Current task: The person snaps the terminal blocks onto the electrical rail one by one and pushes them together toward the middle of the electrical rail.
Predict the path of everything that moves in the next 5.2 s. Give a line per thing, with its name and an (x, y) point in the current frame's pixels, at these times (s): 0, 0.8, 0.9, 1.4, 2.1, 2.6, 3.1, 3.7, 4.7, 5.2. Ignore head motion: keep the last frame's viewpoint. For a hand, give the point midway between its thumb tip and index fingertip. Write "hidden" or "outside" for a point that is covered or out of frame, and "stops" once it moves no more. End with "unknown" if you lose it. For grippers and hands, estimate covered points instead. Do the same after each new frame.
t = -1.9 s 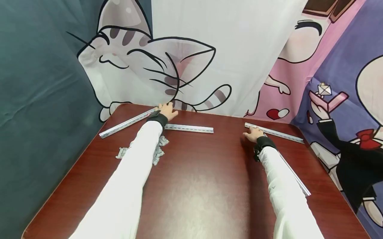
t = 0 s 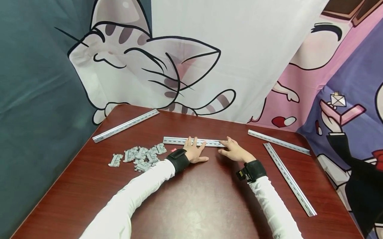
short slotted metal rail: (196, 142) (203, 147) (204, 149) (207, 152) (212, 155) stops
gray terminal block: (160, 149) (160, 149) (160, 149) (160, 149) (162, 149) (163, 150) (175, 148) (182, 153) (182, 156) (181, 155)
left hand: (202, 150) (211, 158) (212, 159) (211, 161) (163, 147) (159, 151) (171, 150) (179, 155) (169, 170) (171, 168)
right hand: (214, 146) (215, 151) (216, 151) (220, 154) (225, 158) (226, 159) (202, 151) (181, 151) stops

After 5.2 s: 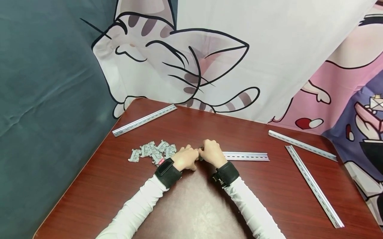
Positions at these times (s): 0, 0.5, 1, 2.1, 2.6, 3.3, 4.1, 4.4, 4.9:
gray terminal block: (171, 151) (171, 151) (171, 151) hidden (172, 151) (181, 147) (204, 145) (210, 148) (211, 153)
left hand: (190, 167) (189, 166) (191, 167) (173, 146) (167, 150) (179, 143) (197, 144) (190, 162) (191, 167)
right hand: (198, 151) (196, 151) (196, 152) (194, 149) (197, 148) (197, 147) (202, 144) (209, 147) (209, 153)

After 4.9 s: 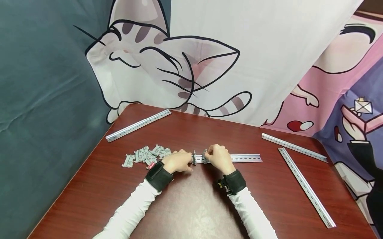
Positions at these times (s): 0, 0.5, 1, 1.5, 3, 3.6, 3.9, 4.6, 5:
gray terminal block: (157, 150) (157, 150) (157, 150) (157, 150) (159, 150) (161, 147) (169, 141) (198, 144) (200, 145)
left hand: (185, 171) (186, 171) (186, 171) (186, 170) (155, 148) (158, 144) (166, 140) (196, 142) (198, 144)
right hand: (203, 156) (199, 158) (200, 157) (199, 158) (211, 149) (212, 148) (211, 148) (198, 145) (199, 144)

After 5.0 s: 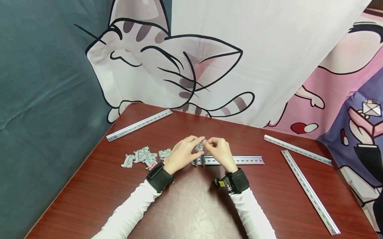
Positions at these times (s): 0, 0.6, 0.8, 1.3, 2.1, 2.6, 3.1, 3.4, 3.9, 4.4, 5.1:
gray terminal block: (200, 146) (223, 149) (237, 155) (243, 158) (243, 158) (243, 158) (243, 158) (244, 157) (243, 157) (241, 157) (239, 157)
left hand: (199, 145) (191, 153) (187, 158) (186, 164) (188, 162) stops
right hand: (199, 145) (223, 150) (236, 154) (242, 157) (241, 157) (241, 156) (240, 157) (239, 162) (239, 160) (238, 160) (236, 161)

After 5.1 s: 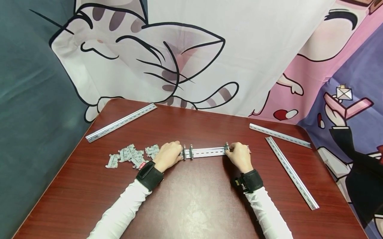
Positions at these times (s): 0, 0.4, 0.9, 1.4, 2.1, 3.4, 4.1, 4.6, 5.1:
gray terminal block: (191, 152) (191, 152) (191, 152) (191, 152) (191, 152) (201, 151) (205, 151) (209, 150) (213, 151)
gray terminal block: (227, 149) (225, 149) (220, 150) stops
right hand: (223, 152) (221, 152) (217, 153) (214, 154) (188, 156) (198, 154) (203, 154) (207, 154) (211, 153)

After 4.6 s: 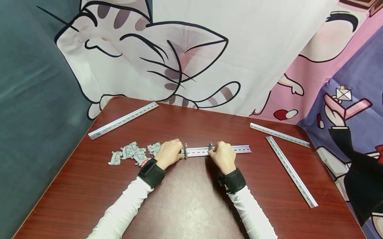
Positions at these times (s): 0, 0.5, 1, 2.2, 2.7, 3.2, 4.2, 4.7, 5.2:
gray terminal block: (186, 151) (186, 151) (186, 151) (186, 150) (187, 150) (192, 149) (199, 149) (201, 148) (204, 148)
right hand: (209, 152) (213, 152) (215, 152) (182, 156) (182, 156) (189, 156) (197, 155) (199, 154) (202, 152)

